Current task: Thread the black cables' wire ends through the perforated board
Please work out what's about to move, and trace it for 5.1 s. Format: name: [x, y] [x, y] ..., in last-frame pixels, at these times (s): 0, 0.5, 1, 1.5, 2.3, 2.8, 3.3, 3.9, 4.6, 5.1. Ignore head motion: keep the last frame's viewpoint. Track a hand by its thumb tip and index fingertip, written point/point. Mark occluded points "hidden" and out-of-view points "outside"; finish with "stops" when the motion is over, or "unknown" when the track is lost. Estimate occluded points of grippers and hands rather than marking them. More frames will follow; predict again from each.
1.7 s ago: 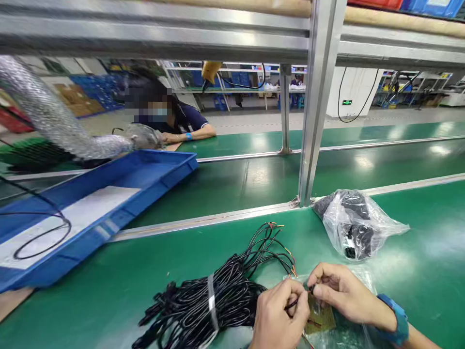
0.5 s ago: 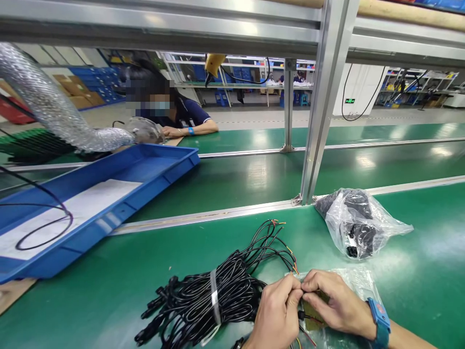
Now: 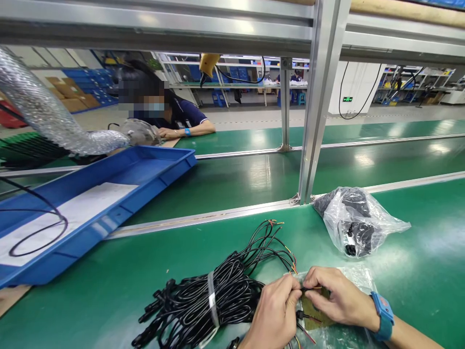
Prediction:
small black rubber grommet: [302, 288] [306, 289] [305, 291] [304, 291] [302, 291] [301, 291] [303, 290] [300, 314] [303, 319] [303, 319]
left hand: [294, 290]/[296, 305] [298, 293]/[298, 308] [297, 293]/[298, 307] [296, 290]/[299, 305] [294, 291]/[298, 304] [292, 293]/[294, 308] [293, 288]/[296, 303] [289, 323]/[291, 335] [269, 268]/[280, 252] [278, 271]/[286, 268]
right hand: [309, 296]/[308, 299] [312, 299]/[312, 300] [307, 296]/[308, 303] [303, 299]/[303, 302] [304, 301]/[304, 305] [305, 301]/[305, 303] [306, 298]/[301, 295] [346, 237]/[346, 248] [345, 237]/[344, 241] [345, 235]/[343, 239]

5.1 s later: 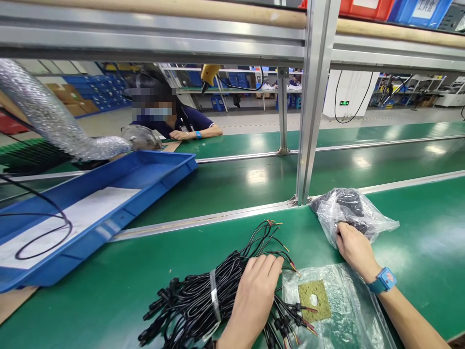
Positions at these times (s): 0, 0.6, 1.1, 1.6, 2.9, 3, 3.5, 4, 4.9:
bundle of black cables: [214, 295] [217, 291] [220, 286] stops
small black rubber grommet: hidden [342, 226] [318, 264] [310, 277] hidden hidden [310, 277] [312, 276] [312, 271]
left hand: [276, 268]/[283, 265] [286, 288]/[297, 296] [291, 294]/[297, 305] [291, 301]/[296, 311] [282, 298]/[292, 304] [286, 295]/[292, 304] [286, 300]/[294, 307] [286, 297]/[293, 308] [290, 295]/[293, 304]
right hand: [340, 234]/[339, 237] [343, 230]/[340, 228] [316, 268]/[318, 276] [312, 285]/[309, 284] [308, 302]/[305, 301] [309, 293]/[306, 292] [310, 283]/[308, 282] [311, 281]/[309, 282] [311, 278]/[310, 278]

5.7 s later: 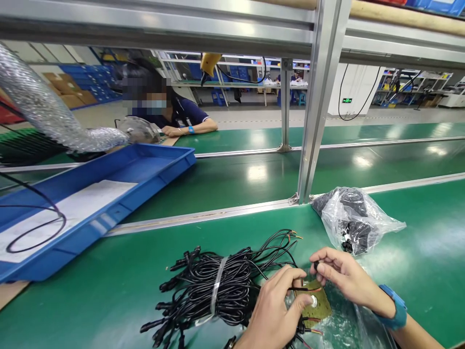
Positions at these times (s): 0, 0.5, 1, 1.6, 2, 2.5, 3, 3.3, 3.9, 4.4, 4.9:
small black rubber grommet: [316, 266] [315, 274] [314, 286] [310, 289] [305, 290] [304, 287] [304, 285] [303, 284] [303, 286] [302, 285] [298, 288]
left hand: [306, 292]/[306, 284] [326, 334]/[318, 303] [308, 304]/[307, 310] [304, 290]/[303, 305] [304, 290]/[299, 307] [302, 293]/[299, 306] [306, 287]/[302, 299] [293, 296]/[299, 285] [295, 286]/[301, 298] [292, 285]/[295, 297] [291, 288]/[293, 304]
right hand: [316, 266]/[310, 263] [315, 271]/[311, 275] [312, 294]/[308, 289] [309, 300]/[304, 295] [311, 303]/[298, 295] [309, 307]/[297, 294] [309, 300]/[293, 286] [308, 293]/[302, 288] [303, 295]/[298, 291] [305, 288]/[303, 290] [302, 294]/[295, 296]

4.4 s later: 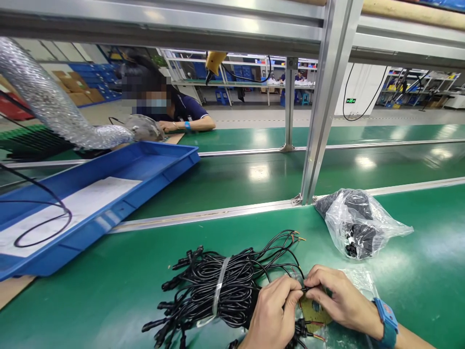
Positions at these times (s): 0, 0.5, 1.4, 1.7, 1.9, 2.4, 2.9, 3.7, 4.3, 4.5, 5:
left hand: [294, 288]/[297, 301] [293, 291]/[295, 308] [293, 289]/[297, 306] [293, 287]/[295, 303] [292, 288]/[294, 304] [292, 291]/[295, 306] [292, 289]/[293, 307] [291, 287]/[295, 299] [281, 293]/[299, 279] [284, 284]/[299, 263] [285, 274]/[299, 260]
right hand: [308, 292]/[305, 294] [305, 298]/[297, 299] [304, 298]/[305, 304] [308, 294]/[308, 296] [306, 298]/[308, 303] [302, 298]/[302, 302] [304, 299]/[303, 299] [331, 253]/[326, 252] [344, 239]/[343, 241] [347, 236]/[343, 236] [340, 236]/[338, 238]

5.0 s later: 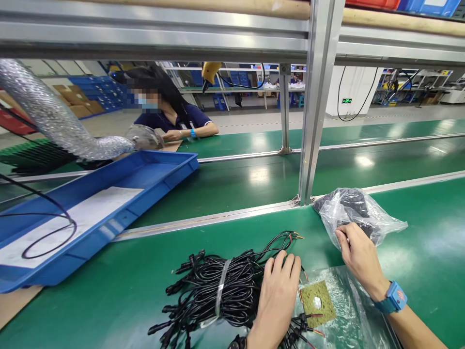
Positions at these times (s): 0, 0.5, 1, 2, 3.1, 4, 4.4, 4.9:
small black rubber grommet: hidden [330, 246] [320, 266] [316, 267] hidden hidden hidden hidden
left hand: [286, 274]/[299, 260] [298, 294]/[306, 300] [295, 298]/[301, 300] [290, 292]/[296, 304] [282, 298]/[294, 306] [286, 296]/[295, 304] stops
right hand: [338, 234]/[337, 237] [328, 249]/[325, 245] [318, 270]/[319, 273] [314, 270]/[314, 272] [311, 296]/[310, 298] [312, 294]/[310, 299] [310, 300]/[308, 302] [307, 303]/[310, 306]

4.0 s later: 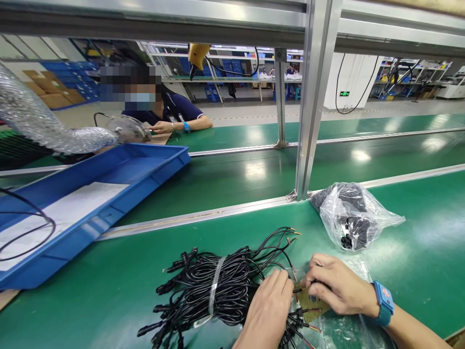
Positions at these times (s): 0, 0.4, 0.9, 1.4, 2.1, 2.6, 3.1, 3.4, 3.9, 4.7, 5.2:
left hand: [282, 292]/[291, 299] [282, 293]/[292, 300] [283, 290]/[291, 301] [281, 290]/[289, 302] [283, 292]/[293, 298] [283, 297]/[296, 297] [290, 296]/[295, 306] [287, 296]/[294, 307] [292, 284]/[297, 295] [290, 281]/[293, 288] [291, 282]/[294, 291]
right hand: [308, 291]/[306, 295] [307, 297]/[305, 299] [303, 300]/[306, 302] [309, 278]/[312, 284] [309, 267]/[312, 276] [309, 270]/[314, 281] [309, 270]/[313, 280] [309, 270]/[313, 280] [315, 261]/[312, 266] [313, 264]/[308, 265] [312, 263]/[307, 265]

